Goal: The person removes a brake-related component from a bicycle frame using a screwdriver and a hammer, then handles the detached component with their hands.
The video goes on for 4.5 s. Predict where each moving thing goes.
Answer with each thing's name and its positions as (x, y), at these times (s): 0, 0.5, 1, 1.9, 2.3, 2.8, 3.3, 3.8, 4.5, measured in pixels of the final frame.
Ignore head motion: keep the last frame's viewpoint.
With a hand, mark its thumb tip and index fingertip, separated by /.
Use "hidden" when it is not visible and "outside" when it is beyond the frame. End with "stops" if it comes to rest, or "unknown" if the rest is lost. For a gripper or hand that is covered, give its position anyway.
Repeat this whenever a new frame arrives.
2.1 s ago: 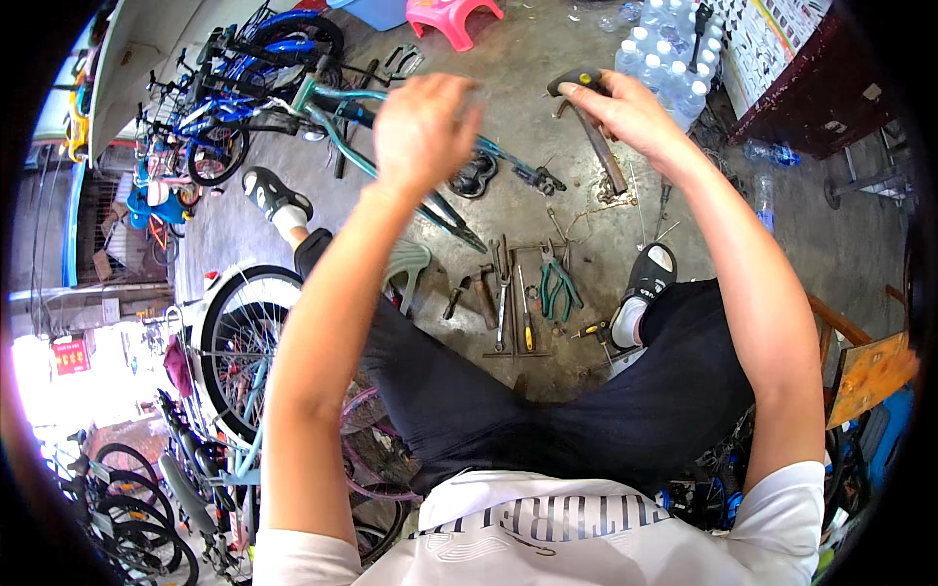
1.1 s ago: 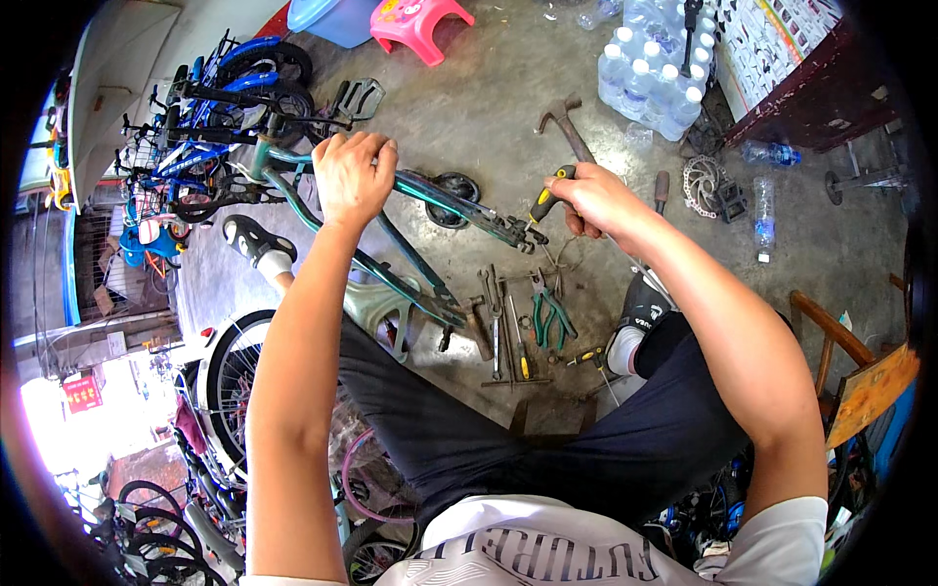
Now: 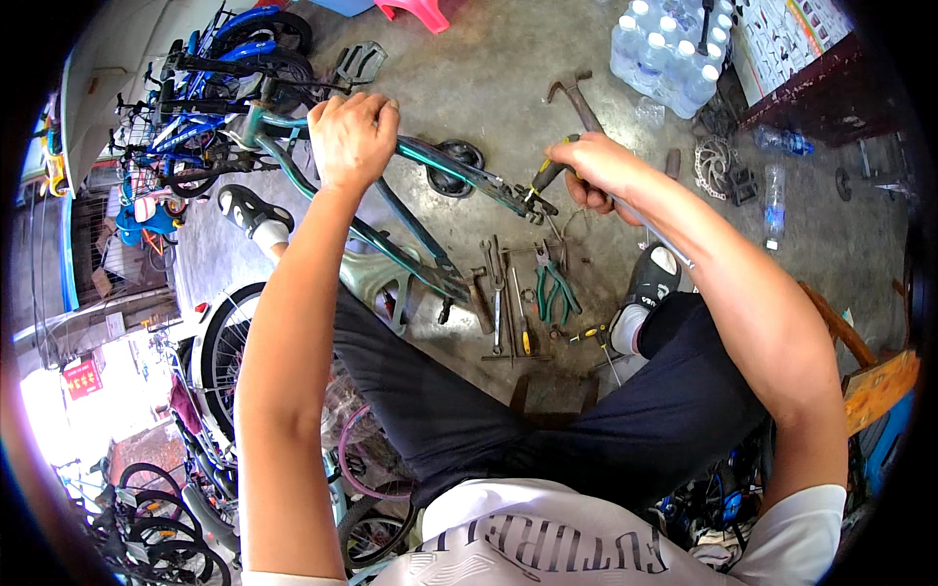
black and yellow T-handle hex wrench: (572, 170) (580, 169) (591, 170) (571, 110) (576, 112) (589, 107) (568, 112) (553, 125) (562, 105)
left hand: (391, 105)/(385, 110) (389, 103)/(375, 120) (390, 99)/(379, 118) (387, 100)/(375, 125) (387, 100)/(374, 126) (386, 101)/(375, 127) (388, 105)/(382, 122) stops
right hand: (543, 153)/(571, 182) (574, 192)/(572, 185) (602, 192)/(594, 159) (549, 116)/(563, 102) (572, 94)/(578, 97) (592, 86)/(597, 93) (561, 82)/(589, 65) (554, 98)/(581, 71) (544, 64)/(569, 76)

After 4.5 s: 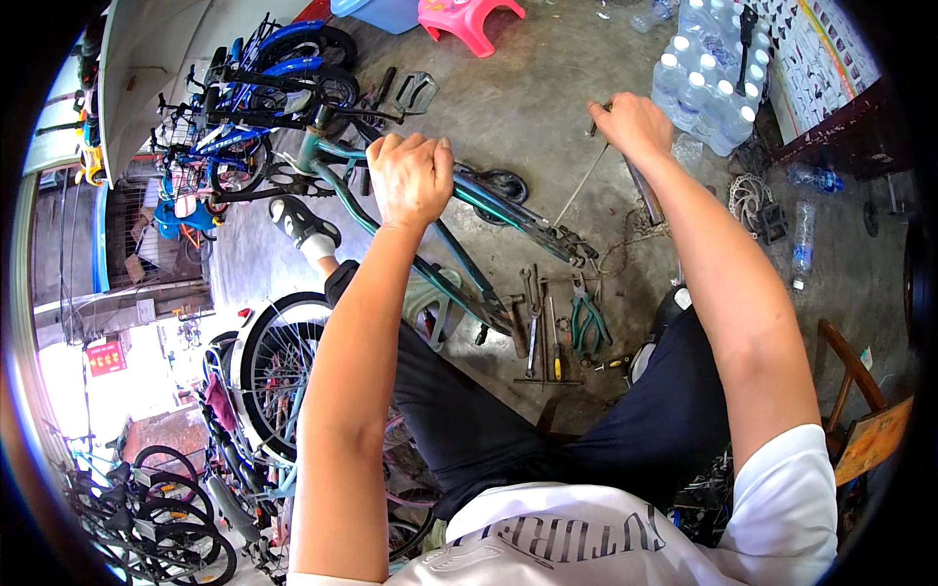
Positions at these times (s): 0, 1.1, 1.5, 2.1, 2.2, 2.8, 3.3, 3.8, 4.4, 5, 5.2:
black and yellow T-handle hex wrench: (605, 146) (606, 137) (626, 105) (588, 162) (584, 176) (591, 191) (596, 198) (593, 199) (594, 199) (606, 213) (604, 207)
right hand: (590, 106)/(613, 117) (587, 100)/(598, 100) (612, 87)/(617, 78) (564, 173)/(589, 172) (555, 175)/(584, 182) (558, 182)/(584, 201) (568, 183)/(586, 204) (564, 184)/(597, 209) (570, 193)/(602, 214) (605, 234)/(623, 222) (605, 230)/(623, 223)

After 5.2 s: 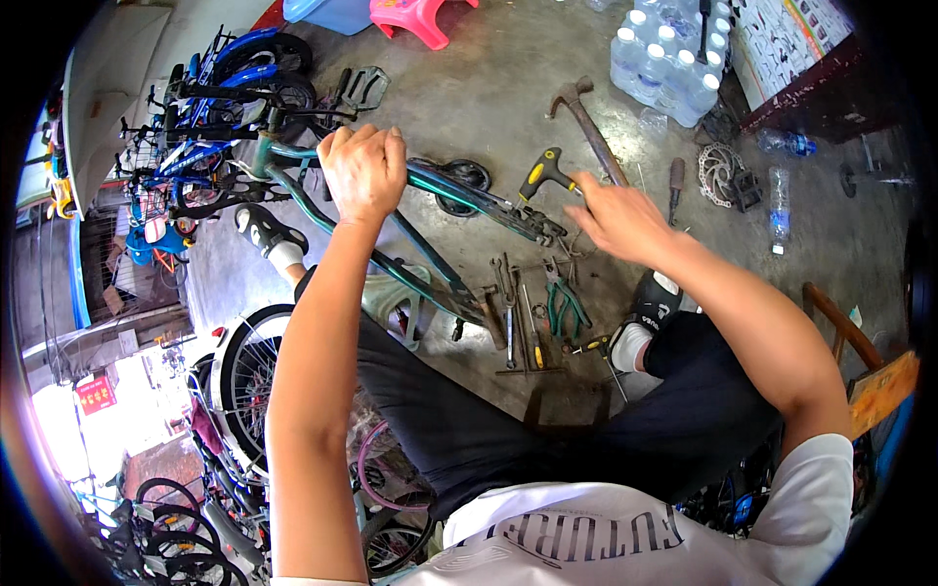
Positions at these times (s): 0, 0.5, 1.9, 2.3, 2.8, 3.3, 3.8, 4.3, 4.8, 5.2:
black and yellow T-handle hex wrench: (570, 185) (563, 177) (573, 184) (572, 188) (564, 180) (560, 177) (563, 173) (522, 156) (524, 172) (591, 181)
left hand: (398, 134)/(389, 153) (398, 132)/(389, 151) (402, 142)/(392, 158) (402, 147)/(390, 163) (407, 146)/(396, 162) (403, 151)/(394, 167) (403, 153)/(393, 171) (403, 148)/(395, 165) (400, 140)/(393, 156) (408, 137)/(398, 153)
right hand: (572, 209)/(591, 200) (566, 191)/(577, 184) (598, 208)/(610, 214) (581, 202)/(593, 202) (556, 203)/(589, 200) (569, 204)/(557, 192) (511, 163)/(538, 171) (419, 119)/(428, 103) (513, 140)/(543, 148) (667, 269)/(659, 234)

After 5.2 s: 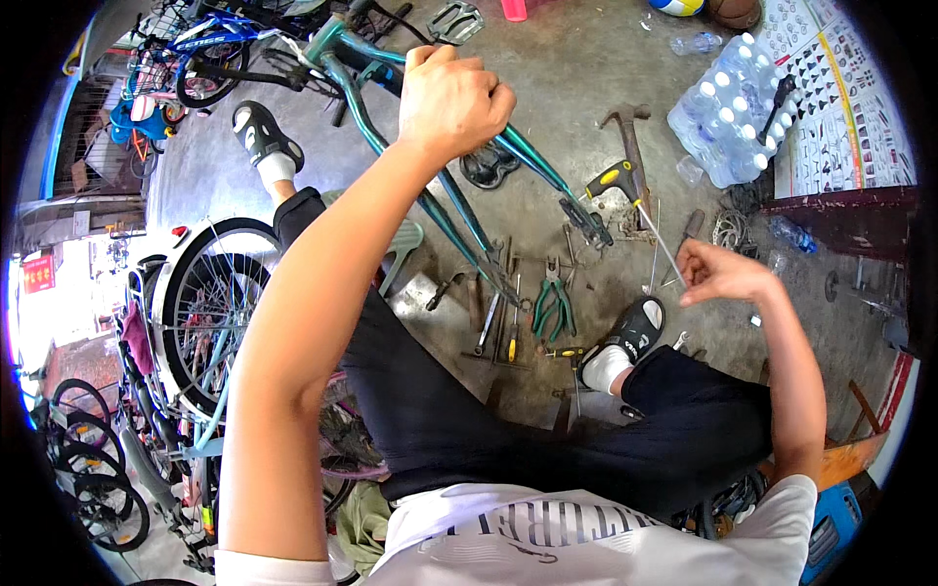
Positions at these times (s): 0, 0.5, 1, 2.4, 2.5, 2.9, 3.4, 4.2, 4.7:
black and yellow T-handle hex wrench: (636, 201) (590, 161) (630, 174) (635, 186) (631, 189) (608, 148) (646, 195) (611, 157) (625, 174)
teal bicycle frame: (444, 173) (452, 161) (436, 171) (430, 113) (428, 115) (427, 110) (426, 112) (418, 122) (423, 131)
left hand: (497, 86)/(474, 98) (497, 91)/(475, 104) (486, 86)/(468, 99) (511, 99)/(492, 113) (512, 99)/(493, 113) (516, 95)/(499, 109) (513, 96)/(494, 108) (502, 98)/(483, 111) (501, 93)/(482, 109)
right hand: (681, 303)/(680, 270) (553, 112)/(546, 129) (694, 208)/(676, 213) (656, 178)/(652, 236) (648, 171)/(645, 230) (558, 52)/(554, 105) (684, 210)/(676, 255) (636, 79)/(627, 140) (613, 155)/(611, 200)

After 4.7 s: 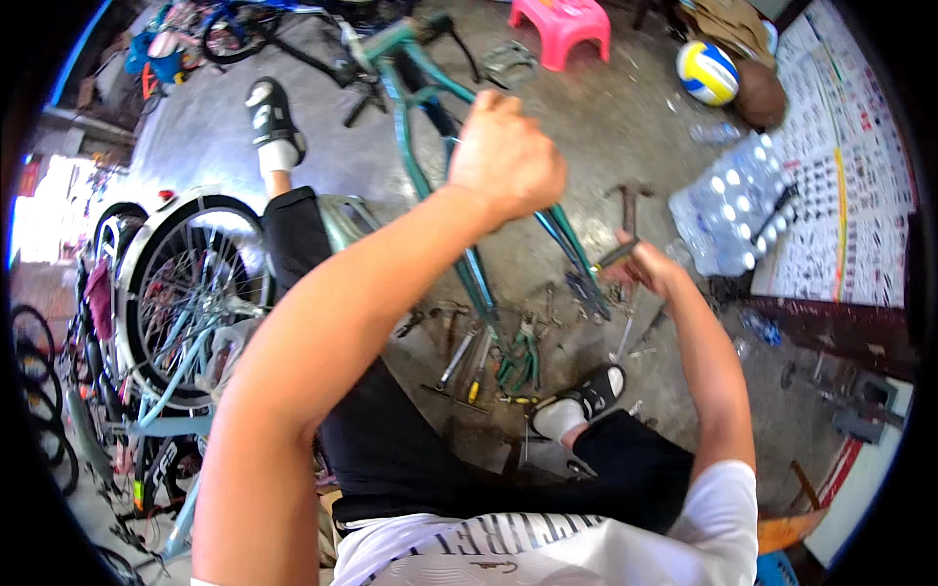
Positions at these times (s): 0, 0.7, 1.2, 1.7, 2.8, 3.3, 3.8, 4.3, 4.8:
black and yellow T-handle hex wrench: (624, 251) (649, 280) (609, 224) (637, 277) (631, 243) (618, 257) (621, 219) (636, 231) (653, 246)
teal bicycle frame: (462, 168) (485, 194) (477, 200) (478, 209) (481, 205) (481, 204) (477, 212) (486, 201) (485, 213)
left hand: (550, 155)/(525, 164) (560, 145)/(528, 150) (553, 146)/(523, 151) (550, 142)/(518, 146) (549, 143)/(520, 148) (547, 146)/(516, 153) (550, 140)/(519, 142) (548, 138)/(522, 136) (557, 137)/(522, 140)
right hand: (619, 230)/(605, 271) (693, 305)/(669, 350) (583, 141)/(567, 182) (665, 309)/(645, 352) (653, 230)/(651, 218) (614, 265)/(619, 256) (613, 258)/(615, 253) (627, 266)/(622, 247) (637, 257)/(627, 243)

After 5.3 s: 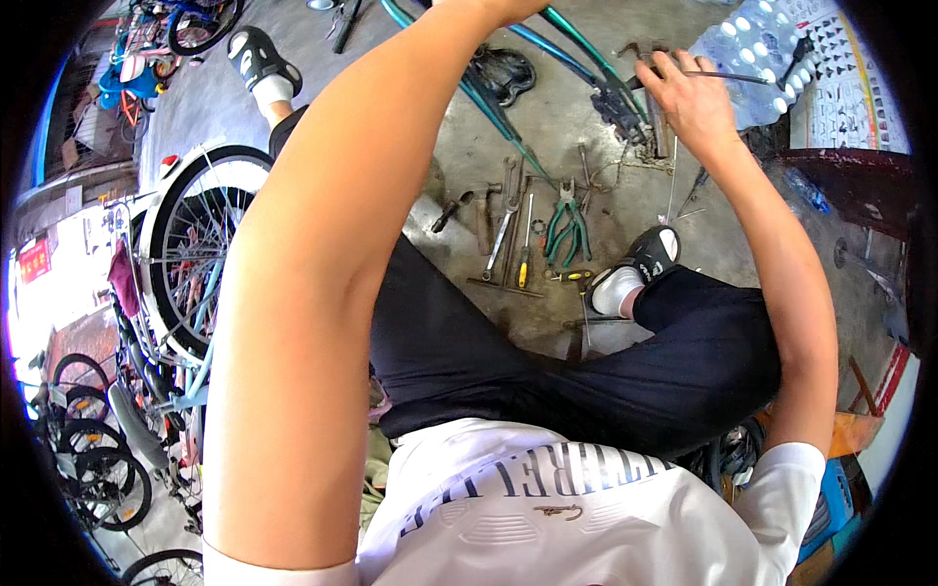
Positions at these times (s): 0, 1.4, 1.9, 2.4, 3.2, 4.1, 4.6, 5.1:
black and yellow T-handle hex wrench: (667, 75) (658, 57) (738, 65) (740, 101) (711, 89) (693, 46) (697, 48) (690, 54)
teal bicycle frame: (484, 66) (500, 44) (500, 42) (488, 44) (494, 33) (494, 41) (489, 17) (489, 17)
left hand: outside outside outside outside outside outside (687, 84)/(677, 87) (675, 78)/(662, 83)
right hand: (660, 85)/(642, 64) (660, 71)/(659, 62) (733, 70)/(739, 55) (759, 66)/(750, 75) (726, 55)/(717, 65) (723, 34)/(705, 49) (735, 49)/(716, 51) (757, 64)/(749, 77)

